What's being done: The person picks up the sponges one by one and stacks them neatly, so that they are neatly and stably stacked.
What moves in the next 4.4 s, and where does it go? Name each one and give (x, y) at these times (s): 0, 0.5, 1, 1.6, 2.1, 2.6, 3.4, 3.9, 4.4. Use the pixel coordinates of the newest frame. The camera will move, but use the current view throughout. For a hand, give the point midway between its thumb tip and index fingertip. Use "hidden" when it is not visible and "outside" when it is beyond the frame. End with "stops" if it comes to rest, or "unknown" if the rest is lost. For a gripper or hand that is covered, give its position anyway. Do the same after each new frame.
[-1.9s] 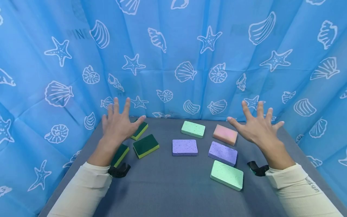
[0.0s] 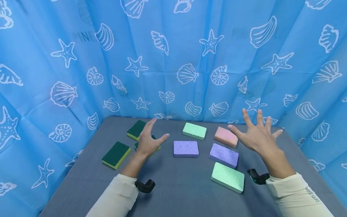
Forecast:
left hand: (165, 126) (174, 135) (178, 141) (180, 146) stops
right hand: (241, 117) (241, 119) (240, 121) (239, 124) (240, 126) (243, 137) (242, 161) (239, 175) (239, 179)

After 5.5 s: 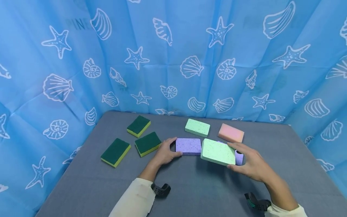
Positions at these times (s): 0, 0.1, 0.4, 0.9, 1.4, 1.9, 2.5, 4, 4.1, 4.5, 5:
light green sponge: (218, 153) (217, 150) (213, 147) (206, 143) (199, 139) (193, 140) (191, 141) (190, 144) stops
right hand: (231, 155) (230, 152) (224, 147) (218, 144) (210, 140) (205, 140) (201, 140) stops

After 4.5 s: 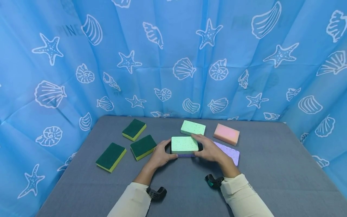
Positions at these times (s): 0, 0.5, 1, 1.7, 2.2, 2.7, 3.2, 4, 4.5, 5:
right hand: (195, 143) (195, 143) (195, 142) (206, 136) (217, 135) (230, 140) (236, 145) (237, 156) stops

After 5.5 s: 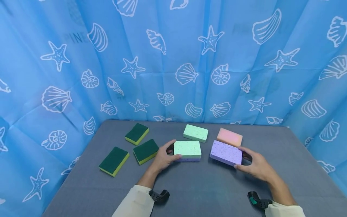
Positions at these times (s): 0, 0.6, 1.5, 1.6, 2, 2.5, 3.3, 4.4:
purple sponge: (226, 154) (221, 148) (207, 141) (204, 140) (198, 138) (190, 140) (188, 144) (188, 146)
right hand: (239, 157) (233, 150) (218, 143) (216, 142) (210, 140) (202, 140) (200, 143) (199, 144)

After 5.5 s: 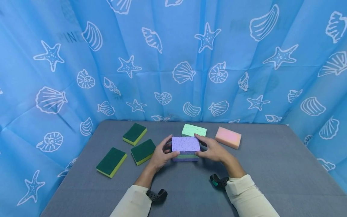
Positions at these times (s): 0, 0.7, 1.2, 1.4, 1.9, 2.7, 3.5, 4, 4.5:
light green sponge: (194, 131) (194, 131) (194, 131) (194, 131) (194, 131) (193, 131) (193, 129) (195, 126) (198, 123)
right hand: (198, 143) (207, 132) (212, 125) (212, 123) (210, 123) (205, 131) (206, 131) (209, 129) (212, 126)

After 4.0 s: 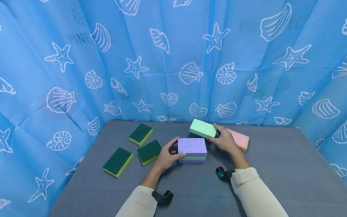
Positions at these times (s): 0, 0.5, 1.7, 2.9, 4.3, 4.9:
light green sponge: (203, 128) (206, 125) (201, 128) (195, 136) (193, 144) (193, 144)
right hand: (215, 130) (219, 128) (214, 130) (206, 136) (204, 142) (205, 142)

